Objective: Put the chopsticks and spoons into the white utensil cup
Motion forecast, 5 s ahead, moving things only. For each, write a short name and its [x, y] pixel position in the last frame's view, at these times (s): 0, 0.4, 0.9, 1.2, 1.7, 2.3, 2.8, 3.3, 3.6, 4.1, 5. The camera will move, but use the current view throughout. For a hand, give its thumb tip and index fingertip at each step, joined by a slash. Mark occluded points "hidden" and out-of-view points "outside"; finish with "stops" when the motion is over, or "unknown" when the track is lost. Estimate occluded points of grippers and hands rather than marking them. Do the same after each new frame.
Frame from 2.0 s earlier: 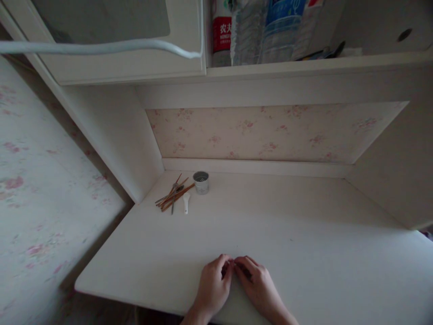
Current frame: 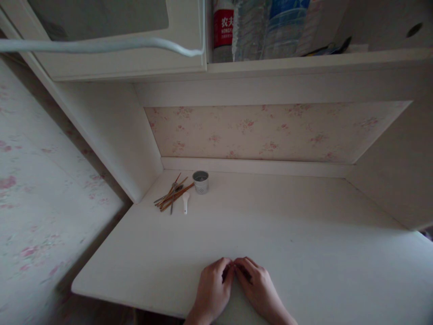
white utensil cup: [201, 181] [201, 181] [201, 181] [201, 181] [198, 179] [236, 219] [270, 250] [271, 250] [271, 249] [266, 245] [260, 241]
bunch of chopsticks and spoons: [173, 194] [173, 194] [173, 194] [173, 194] [173, 194] [173, 194] [173, 194] [180, 193] [184, 192] [201, 214] [202, 224]
left hand: [232, 267]/[237, 270] [232, 268]/[237, 271] [230, 267]/[235, 273] [230, 266]/[233, 274] [227, 264]/[231, 268] [229, 264]/[231, 273] [193, 206]/[191, 204] unknown
right hand: [237, 268]/[231, 269] [237, 267]/[231, 269] [234, 249]/[232, 249] [217, 215]/[219, 209] [193, 186]/[206, 172] [236, 226]/[242, 208] [265, 263]/[273, 241] [265, 264]/[273, 241] [265, 263]/[273, 241] [259, 258]/[267, 237] [253, 254]/[263, 235]

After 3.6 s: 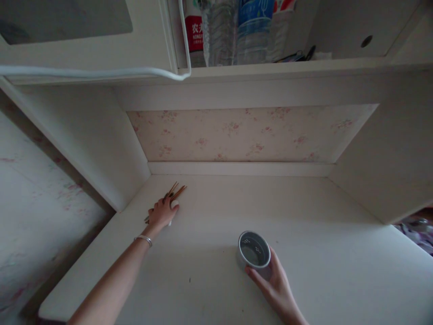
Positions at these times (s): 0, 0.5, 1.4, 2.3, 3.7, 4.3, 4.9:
white utensil cup: [254, 253] [248, 249] [243, 246] [242, 247] [236, 248] [234, 255] [234, 255]
bunch of chopsticks and spoons: [170, 198] [186, 220] [186, 230] [193, 230] stops
light wooden chopstick: hidden hidden hidden [191, 231] [184, 210] [227, 220] [229, 225]
light wooden chopstick: hidden hidden hidden [174, 220] [173, 239] stops
left hand: [177, 205]/[172, 199] [192, 231]/[188, 222] [180, 235]/[182, 231] [171, 234]/[174, 229] [186, 223]/[185, 218] [231, 228]/[232, 230] [231, 230]/[232, 230]
right hand: [250, 267]/[258, 244] [244, 262]/[252, 240] [238, 259]/[249, 238] [238, 260]/[248, 238] [234, 261]/[244, 239] [229, 270]/[236, 242] [228, 270]/[236, 242]

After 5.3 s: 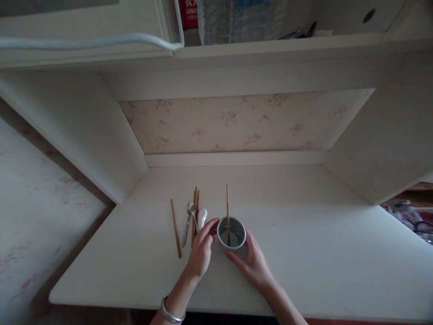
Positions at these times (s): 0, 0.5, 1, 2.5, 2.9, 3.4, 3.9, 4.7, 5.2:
white utensil cup: [231, 236] [235, 237] [238, 238] hidden [238, 240] [238, 240] [237, 240] [239, 241] [241, 239]
light wooden chopstick: [228, 214] [231, 213] [235, 215] hidden [234, 217] [234, 216] [235, 216] [235, 217] [239, 215]
light wooden chopstick: [176, 228] [176, 228] [176, 228] [257, 213] [257, 199] [241, 211] [238, 217] [239, 217] [242, 216]
left hand: [213, 234]/[220, 220] [237, 252]/[231, 225] [238, 255]/[230, 230] unknown
right hand: [229, 251]/[236, 226] [233, 250]/[242, 222] [159, 267]/[159, 256] [256, 218]/[253, 211] [256, 199]/[251, 201] [242, 213]/[237, 217] [239, 219]/[233, 225] [236, 257]/[244, 221] [234, 251]/[240, 225]

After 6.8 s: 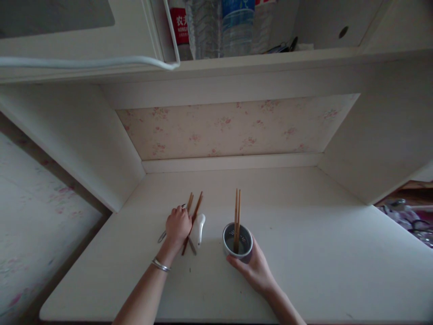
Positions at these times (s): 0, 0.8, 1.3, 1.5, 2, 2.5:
bunch of chopsticks and spoons: [192, 219] [188, 227] stops
light wooden chopstick: [189, 202] [198, 197] [187, 189] [191, 189] [226, 209] [231, 217]
left hand: [189, 215]/[187, 216] [193, 205]/[193, 205] [189, 190]/[188, 186] [192, 188]/[190, 184] [229, 212]/[228, 209] [232, 221]/[234, 222]

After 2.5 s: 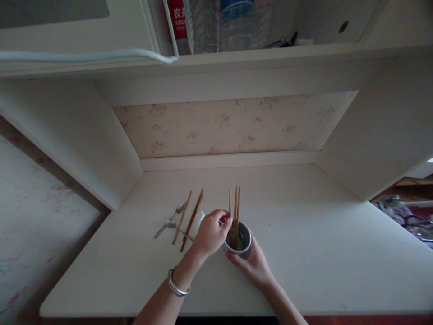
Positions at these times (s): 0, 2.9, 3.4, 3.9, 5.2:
white utensil cup: [237, 240] hidden hidden [230, 247] [236, 243]
light wooden chopstick: [182, 218] [184, 214] [186, 185] [215, 213] [234, 218]
right hand: [230, 252]/[237, 226] [182, 215]/[182, 205] [187, 193]/[187, 184] [214, 217]/[213, 215] [238, 223]/[235, 224]

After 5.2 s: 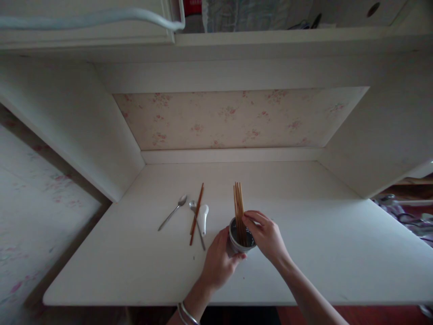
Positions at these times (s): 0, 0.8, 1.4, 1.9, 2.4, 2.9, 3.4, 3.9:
dark wooden chopstick: hidden hidden [197, 210] [194, 213] [194, 198] [195, 178] [231, 192] [239, 208]
left hand: [244, 257]/[237, 229] [237, 252]/[238, 228] [202, 198]/[198, 198] [200, 201]/[195, 200] [198, 189]/[196, 192] [194, 170]/[194, 171] [233, 186]/[230, 185] [240, 211]/[242, 212]
right hand: [245, 217]/[241, 218] [239, 250]/[244, 225] stops

